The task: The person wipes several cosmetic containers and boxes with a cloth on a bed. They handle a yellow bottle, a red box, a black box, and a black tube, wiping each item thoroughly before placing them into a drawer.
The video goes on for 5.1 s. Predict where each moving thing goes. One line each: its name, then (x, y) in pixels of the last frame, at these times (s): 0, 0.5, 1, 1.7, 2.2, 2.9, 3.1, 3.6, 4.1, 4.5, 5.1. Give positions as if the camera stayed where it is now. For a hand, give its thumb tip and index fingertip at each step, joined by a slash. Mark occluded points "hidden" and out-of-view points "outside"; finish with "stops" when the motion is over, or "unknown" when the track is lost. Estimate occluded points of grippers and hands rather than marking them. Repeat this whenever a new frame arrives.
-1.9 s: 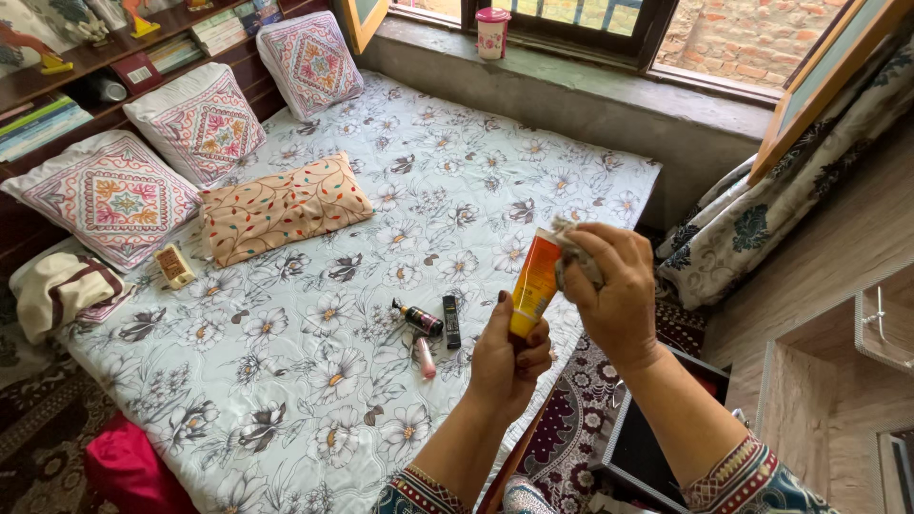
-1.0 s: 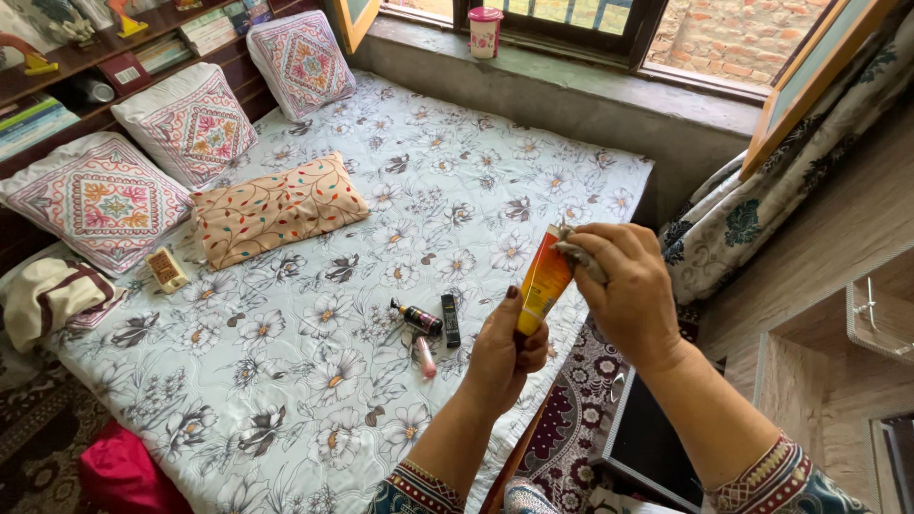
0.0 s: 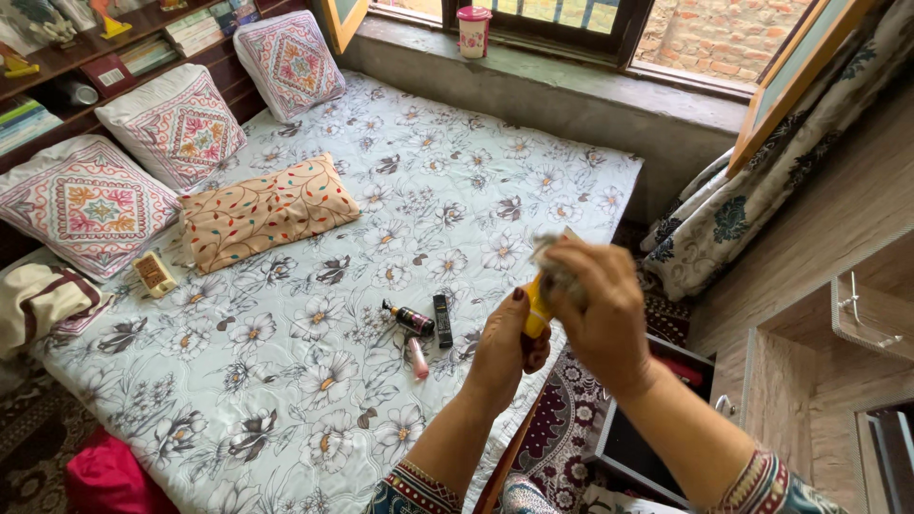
yellow and orange cosmetic tube: (538, 300) (566, 246) (561, 259) (544, 283) (540, 274) (514, 266) (521, 262) (514, 262) (501, 279) (489, 293) (473, 313)
grey-beige wiping cloth: (556, 268) (546, 276) (550, 282) (573, 256) (580, 254) (537, 263) (557, 262) (554, 266) (529, 285) (512, 308) (487, 315)
left hand: (518, 293)/(541, 307) (526, 285)/(552, 289) (539, 305)/(513, 264) (541, 307)/(526, 271) (533, 292)/(531, 262) (524, 273)/(518, 237) (529, 272)/(516, 235) (525, 277)/(510, 240) (517, 298)/(518, 271) (516, 333)/(510, 301) (474, 329)/(476, 298)
right hand: (543, 276)/(546, 249) (542, 291)/(542, 267) (547, 302)/(548, 272) (562, 266)/(564, 238) (568, 251)/(572, 224) (535, 277)/(533, 247) (548, 258)/(546, 233) (549, 266)/(546, 243) (521, 286)/(528, 260) (507, 287)/(510, 271) (486, 291)/(482, 280)

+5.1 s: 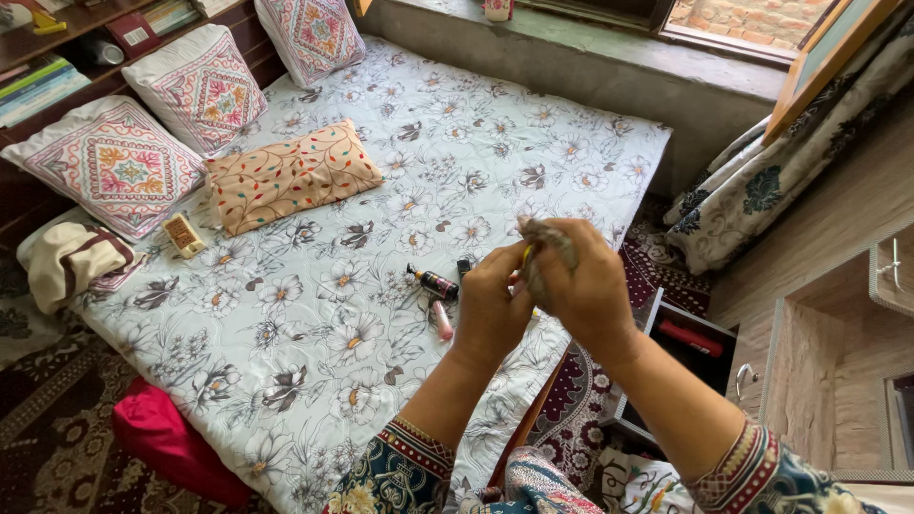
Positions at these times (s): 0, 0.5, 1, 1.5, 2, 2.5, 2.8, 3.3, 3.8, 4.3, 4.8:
yellow and orange cosmetic tube: (528, 257) (506, 253) (482, 248) (530, 242) (570, 219) (591, 224) (594, 232) (592, 222) (587, 201) (597, 212) (596, 213)
grey-beige wiping cloth: (546, 257) (488, 256) (501, 225) (567, 261) (647, 239) (609, 249) (601, 255) (603, 243) (612, 230) (628, 251) (635, 257)
red, white and yellow carton: hidden hidden (534, 308) (534, 308) (534, 308) (534, 308) (542, 298) (550, 295) (540, 278) (542, 262) (543, 266)
left hand: (529, 272)/(532, 242) (500, 274)/(494, 261) (497, 261)/(498, 233) (523, 232)/(521, 223) (574, 216)/(566, 201) (570, 236)/(560, 223) (559, 285)/(534, 268) (554, 280)/(544, 256) (543, 267)/(537, 233) (530, 269)/(530, 222) (520, 275)/(538, 230)
right hand: (548, 232)/(540, 223) (487, 244)/(486, 231) (487, 210)/(478, 199) (555, 273)/(568, 228) (637, 211)/(640, 222) (595, 230)/(593, 214) (595, 235)/(597, 230) (595, 227)/(602, 210) (597, 213)/(597, 185) (605, 229)/(603, 192) (604, 230)/(600, 189)

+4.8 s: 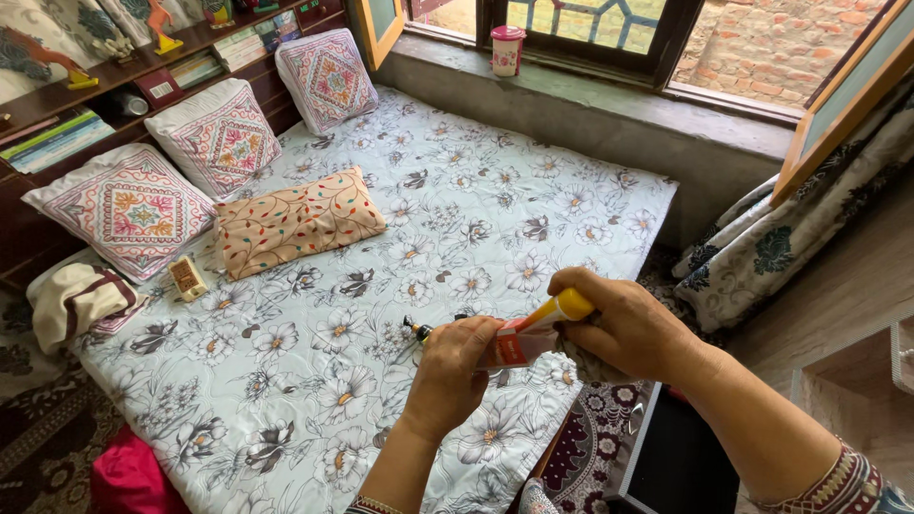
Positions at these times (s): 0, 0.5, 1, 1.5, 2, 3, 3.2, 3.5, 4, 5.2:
yellow and orange cosmetic tube: (554, 311) (544, 308) (536, 331) (546, 328) hidden hidden hidden hidden hidden hidden
grey-beige wiping cloth: (594, 363) (591, 368) (582, 388) (589, 401) (580, 363) (573, 356) (574, 364) (569, 365) (561, 388) (566, 366)
red, white and yellow carton: (517, 346) (501, 326) (506, 336) (516, 334) (510, 313) (520, 341) (517, 342) (516, 341) (517, 336) (518, 332)
left hand: (482, 365)/(498, 322) (484, 354)/(479, 311) (501, 360)/(492, 315) (506, 359)/(500, 317) (508, 345)/(483, 292) (523, 335)/(503, 291) (526, 337)/(495, 287) (528, 344)/(498, 285) (530, 340)/(501, 282) (529, 332)/(504, 270)
right hand: (563, 330)/(558, 286) (564, 328)/(559, 284) (546, 353)/(531, 307) (542, 349)/(549, 322) (561, 307)/(540, 286) (544, 276)/(527, 269) (538, 289)/(521, 288) (536, 294)/(525, 290) (539, 315)/(524, 292) (548, 285)/(526, 285)

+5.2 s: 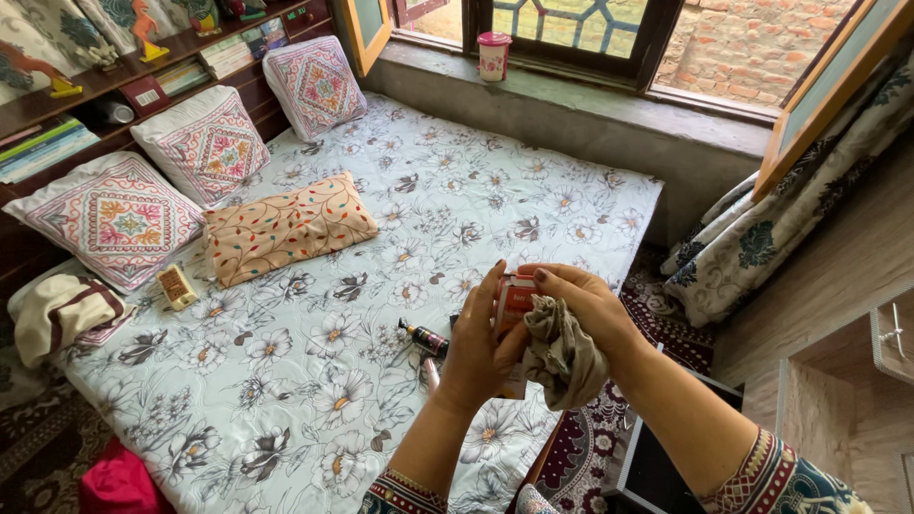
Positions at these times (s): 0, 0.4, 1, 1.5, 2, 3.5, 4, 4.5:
grey-beige wiping cloth: (563, 354) (557, 354) (563, 290) (534, 300) (544, 285) (571, 264) (566, 271) (582, 237)
red, white and yellow carton: (514, 326) (514, 319) (515, 337) (513, 307) (524, 275) (531, 291) (522, 285) (551, 296)
left hand: (527, 322)/(501, 262) (522, 318)/(492, 261) (510, 297)/(504, 274) (489, 274)/(496, 253) (501, 256)/(510, 240) (501, 245)/(511, 226) (475, 245)/(505, 223) (532, 244)/(536, 223)
right hand: (543, 276)/(522, 277) (549, 284)/(537, 277) (571, 229)/(560, 231) (513, 292)/(518, 274) (527, 286)/(533, 270) (563, 260)/(554, 247) (556, 259)/(546, 272) (572, 232)/(571, 223)

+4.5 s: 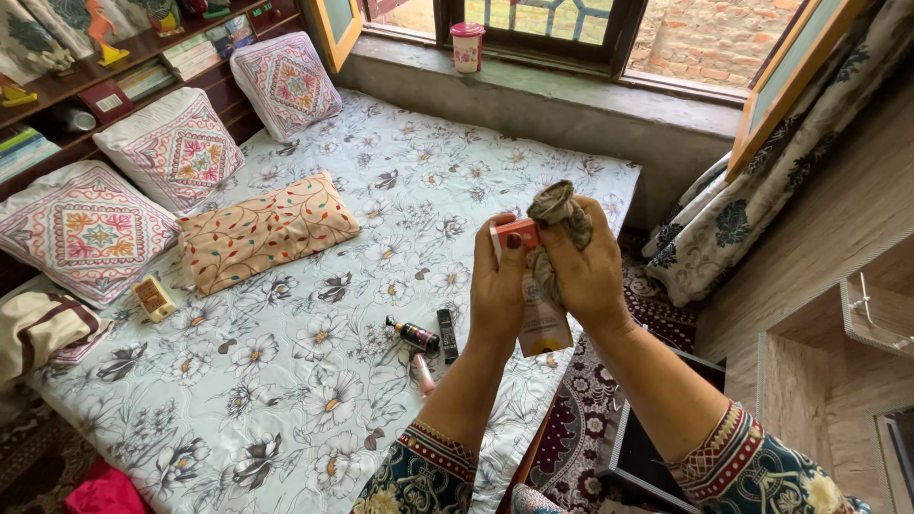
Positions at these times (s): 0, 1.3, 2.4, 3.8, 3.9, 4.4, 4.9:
grey-beige wiping cloth: (558, 228) (668, 268) (722, 267) (693, 253) (706, 277) (709, 250) (702, 236)
red, white and yellow carton: (531, 288) (689, 233) (729, 232) (690, 224) (686, 226) (698, 221) (700, 205)
left hand: (510, 237)/(513, 216) (655, 263)/(649, 242) (675, 214)/(657, 196) (618, 197)/(667, 210) (616, 197)/(668, 208) (633, 194)/(687, 196) (655, 217)/(648, 198)
right hand: (549, 224)/(547, 215) (657, 265)/(667, 242) (724, 248)/(719, 234) (700, 249)/(698, 232) (704, 259)/(700, 242) (710, 234)/(706, 226) (693, 241)/(708, 212)

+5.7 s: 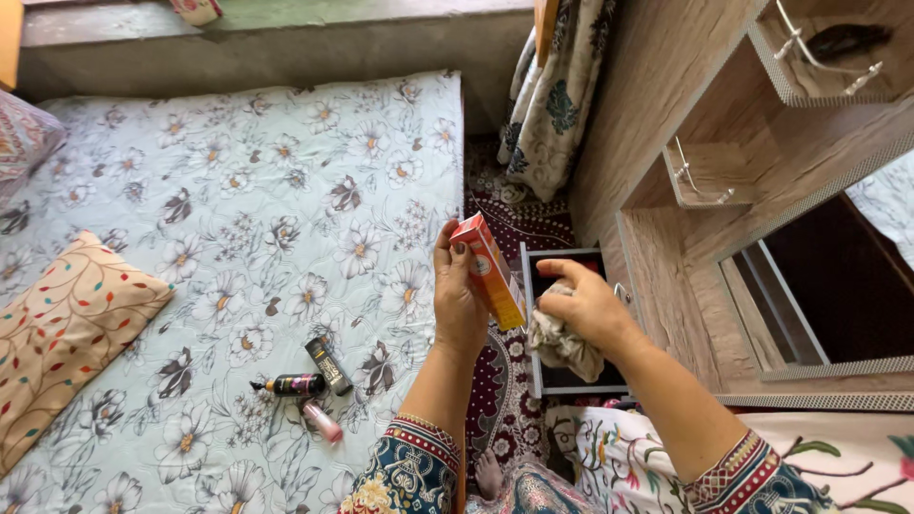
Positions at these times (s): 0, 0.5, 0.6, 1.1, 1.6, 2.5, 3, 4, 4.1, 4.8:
grey-beige wiping cloth: (563, 337) (580, 363) (589, 354) (575, 329) (558, 309) (554, 306) (498, 286) (363, 367) (363, 364) (297, 351)
red, white and yellow carton: (490, 271) (564, 266) (577, 269) (566, 282) (545, 275) (550, 298) stops
black cosmetic box: (328, 366) (328, 366) (328, 366) (328, 366) (328, 366) (328, 366) (328, 366) (328, 380) (335, 376) (305, 387)
left hand: (458, 245)/(456, 220) (519, 275)/(522, 262) (538, 284)/(532, 273) (556, 305)/(546, 304) (544, 302)/(538, 296) (547, 297)/(544, 292) (499, 294)/(494, 288) (352, 393)/(337, 405) (358, 391)/(356, 402) (295, 391)/(310, 360)
right hand: (540, 302)/(540, 271) (567, 332)/(579, 304) (582, 330)/(596, 305) (572, 313)/(581, 297) (556, 295)/(563, 280) (547, 290)/(550, 284) (503, 268)/(501, 267) (365, 369)/(365, 353) (364, 368)/(364, 351) (300, 367)/(287, 335)

